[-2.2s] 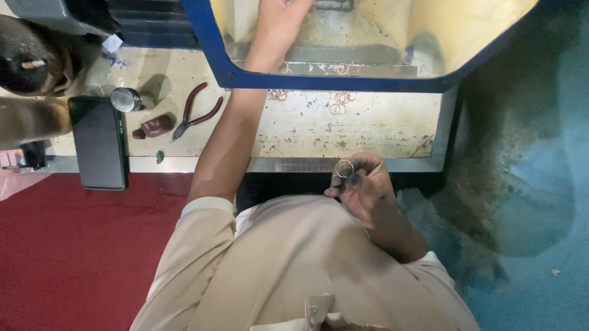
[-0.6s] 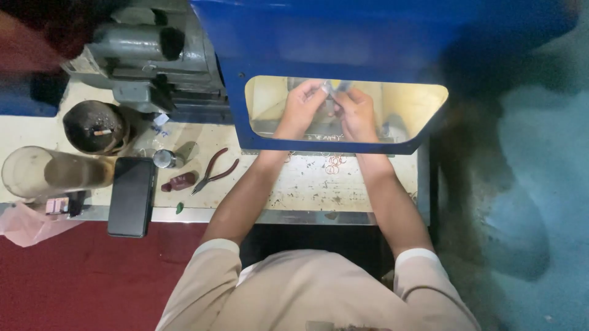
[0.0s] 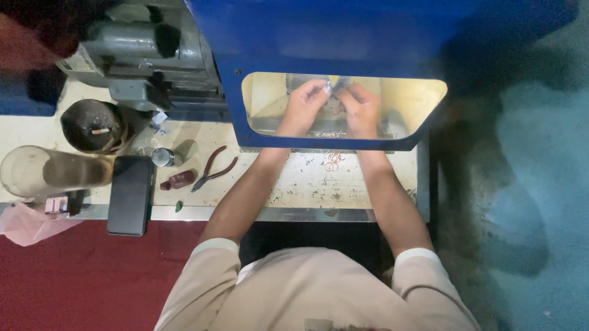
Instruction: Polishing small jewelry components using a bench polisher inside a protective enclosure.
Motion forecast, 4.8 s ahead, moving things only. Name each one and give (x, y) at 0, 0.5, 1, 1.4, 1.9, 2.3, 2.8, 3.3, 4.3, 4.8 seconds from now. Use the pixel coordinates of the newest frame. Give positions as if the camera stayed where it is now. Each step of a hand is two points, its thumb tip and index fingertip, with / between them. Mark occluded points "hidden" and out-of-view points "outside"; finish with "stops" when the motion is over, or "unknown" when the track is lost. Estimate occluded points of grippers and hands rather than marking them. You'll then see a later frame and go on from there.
right hand: (333, 87)/(336, 91) (331, 91)/(334, 95) (326, 93)/(331, 96) (336, 94)/(340, 98) (333, 90)/(335, 90) (338, 89)/(342, 89) (331, 86)/(334, 86) (327, 92)/(331, 90) (333, 93)/(338, 92) (322, 96)/(326, 98)

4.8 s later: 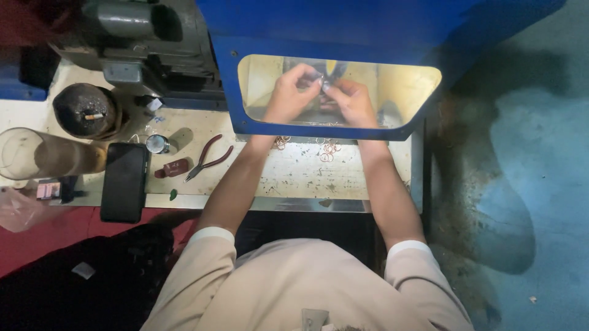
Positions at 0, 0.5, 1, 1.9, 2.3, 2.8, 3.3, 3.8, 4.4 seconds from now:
left hand: (323, 83)/(319, 73) (324, 84)/(326, 73) (328, 77)/(330, 72) (326, 81)/(327, 75) (323, 74)/(325, 71) (325, 78)/(327, 74) (323, 76)/(327, 75) (323, 83)/(325, 87) (324, 76)/(328, 76)
right hand: (319, 87)/(322, 89) (324, 89)/(329, 94) (326, 79)/(328, 83) (328, 81)/(329, 79) (329, 78)/(335, 78) (329, 80)/(333, 82) (329, 78)/(327, 77) (329, 83)/(329, 88) (327, 79)/(327, 81)

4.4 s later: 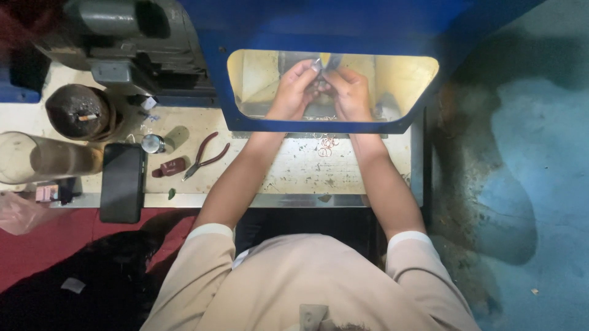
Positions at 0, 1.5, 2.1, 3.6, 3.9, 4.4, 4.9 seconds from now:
small metal ring: (319, 68) hidden hidden (321, 77) (326, 78) (321, 73) (326, 76)
left hand: (319, 70)/(323, 70) (291, 57)/(293, 58) (301, 65)/(304, 61) (317, 76)/(318, 70) (325, 76)/(328, 71) (319, 69)/(323, 67) (326, 73)/(326, 68)
right hand: (322, 73)/(322, 75) (314, 57)/(333, 57) (318, 78)/(339, 62) (319, 79)/(324, 78) (327, 81)/(329, 84) (324, 73)/(326, 81) (329, 78)/(329, 80)

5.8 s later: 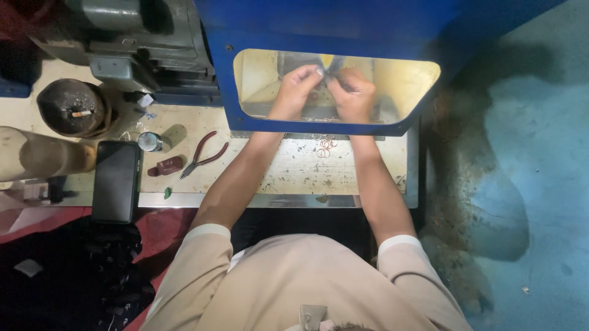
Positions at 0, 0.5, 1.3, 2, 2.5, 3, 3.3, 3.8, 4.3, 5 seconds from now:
left hand: (322, 73)/(325, 70) (316, 77)/(318, 74) (321, 72)/(323, 72) (321, 76)/(323, 74) (315, 126)/(317, 123) (352, 195)/(355, 193) (350, 192)/(353, 189) (309, 111)/(307, 96) (319, 75)/(320, 69) (323, 82)/(322, 75)

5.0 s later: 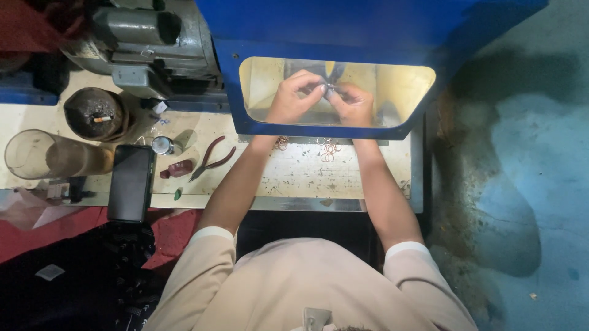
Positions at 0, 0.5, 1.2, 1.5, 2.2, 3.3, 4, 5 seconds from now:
red-handled pliers: (209, 161) (209, 161) (209, 161) (209, 161) (209, 161) (209, 161) (192, 162) (202, 170)
left hand: (326, 87)/(325, 80) (325, 78)/(326, 75) (326, 82)/(328, 78) (323, 78)/(325, 74) (327, 77)/(327, 73) (277, 144)/(282, 137) (245, 130)/(244, 120) (320, 138)/(319, 123)
right hand: (325, 88)/(327, 89) (327, 81)/(327, 83) (329, 87)/(330, 86) (327, 81)/(329, 84) (326, 78)/(327, 84) (306, 119)/(308, 121) (315, 108)/(315, 110) (330, 91)/(332, 86)

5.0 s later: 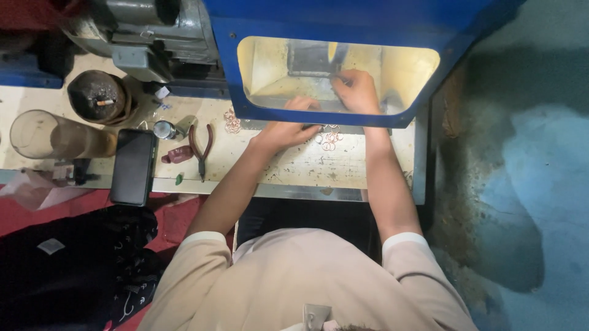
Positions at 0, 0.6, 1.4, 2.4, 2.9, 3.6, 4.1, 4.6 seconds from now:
small metal ring: hidden (317, 155) (304, 199) (297, 185) (318, 195) (322, 193) (335, 135) (336, 134)
left hand: (321, 126)/(320, 111) (319, 160)/(321, 152) (308, 210)/(308, 203) (289, 192)/(296, 190) (304, 195)/(314, 195) (290, 192)/(294, 192) (239, 135)/(233, 129) (234, 131)/(230, 129)
right hand: (333, 79)/(335, 74) (332, 80)/(336, 74) (332, 83)/(334, 77) (306, 163)/(301, 153) (314, 190)/(321, 185) (317, 187)/(320, 185) (336, 137)/(336, 133) (335, 135)/(335, 131)

